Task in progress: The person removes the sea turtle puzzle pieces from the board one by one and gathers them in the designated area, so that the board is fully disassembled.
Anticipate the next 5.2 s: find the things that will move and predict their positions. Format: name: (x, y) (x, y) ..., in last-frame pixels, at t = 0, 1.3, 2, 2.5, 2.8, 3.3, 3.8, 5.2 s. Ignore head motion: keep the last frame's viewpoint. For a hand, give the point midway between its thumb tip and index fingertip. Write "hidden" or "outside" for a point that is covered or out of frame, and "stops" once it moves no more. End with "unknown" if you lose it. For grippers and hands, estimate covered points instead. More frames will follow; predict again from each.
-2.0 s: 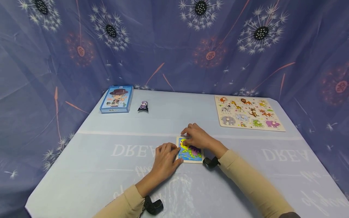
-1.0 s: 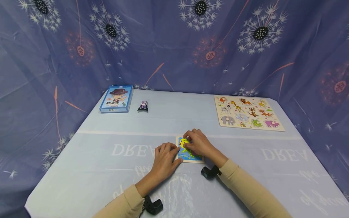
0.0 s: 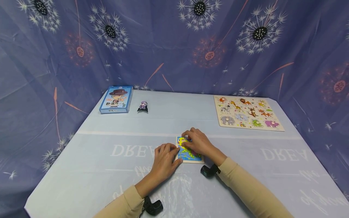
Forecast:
blue puzzle corner piece with yellow turtle head: (182, 140) (221, 139) (225, 140) stops
left hand: (182, 155) (182, 155) (182, 156) (184, 156) (188, 156) stops
right hand: (182, 141) (224, 140) (228, 141) (208, 141) (199, 141) (190, 142) stops

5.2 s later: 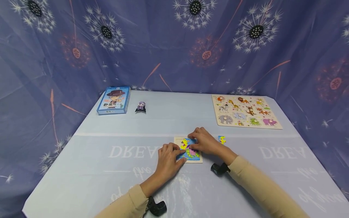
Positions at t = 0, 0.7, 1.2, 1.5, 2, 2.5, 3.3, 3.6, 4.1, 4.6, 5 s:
blue and yellow puzzle edge piece with turtle face: (187, 142) (187, 143) (186, 143) (186, 143) (186, 141) (186, 141) (230, 139) stops
left hand: (186, 156) (186, 156) (186, 156) (186, 156) (186, 156) (186, 156) (186, 156) (186, 156) (186, 156) (188, 156) (193, 156)
right hand: (188, 143) (189, 143) (187, 143) (187, 143) (187, 142) (188, 142) (235, 141) (237, 141) (237, 141) (210, 143) (199, 143)

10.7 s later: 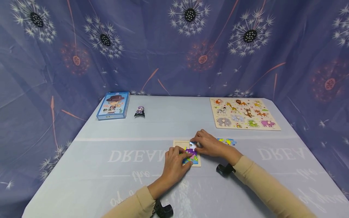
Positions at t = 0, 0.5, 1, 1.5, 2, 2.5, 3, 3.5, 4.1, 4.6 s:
blue puzzle corner piece with purple shell patch: (193, 145) (203, 139) (239, 140) (242, 142) stops
left hand: (192, 160) (192, 160) (193, 160) (192, 160) (180, 156) (177, 152) (177, 153) unknown
right hand: (193, 147) (204, 140) (242, 140) (244, 142) (229, 144) (189, 151) (181, 154) stops

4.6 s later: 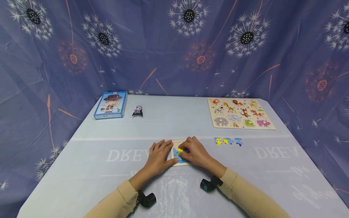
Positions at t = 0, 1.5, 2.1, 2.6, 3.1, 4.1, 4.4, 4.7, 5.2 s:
blue puzzle edge piece with yellow turtle neck: (178, 152) (221, 149) (221, 149) (221, 149) (221, 149) (221, 149) (221, 149) (221, 149) hidden
purple, green and yellow puzzle piece: (185, 152) (185, 152) (185, 152) (185, 152) (185, 152) (186, 150) (186, 151) (187, 150) (202, 147)
right hand: (179, 153) (225, 152) (223, 151) (197, 153) (187, 153) (187, 152) (186, 153) (187, 152) (205, 149)

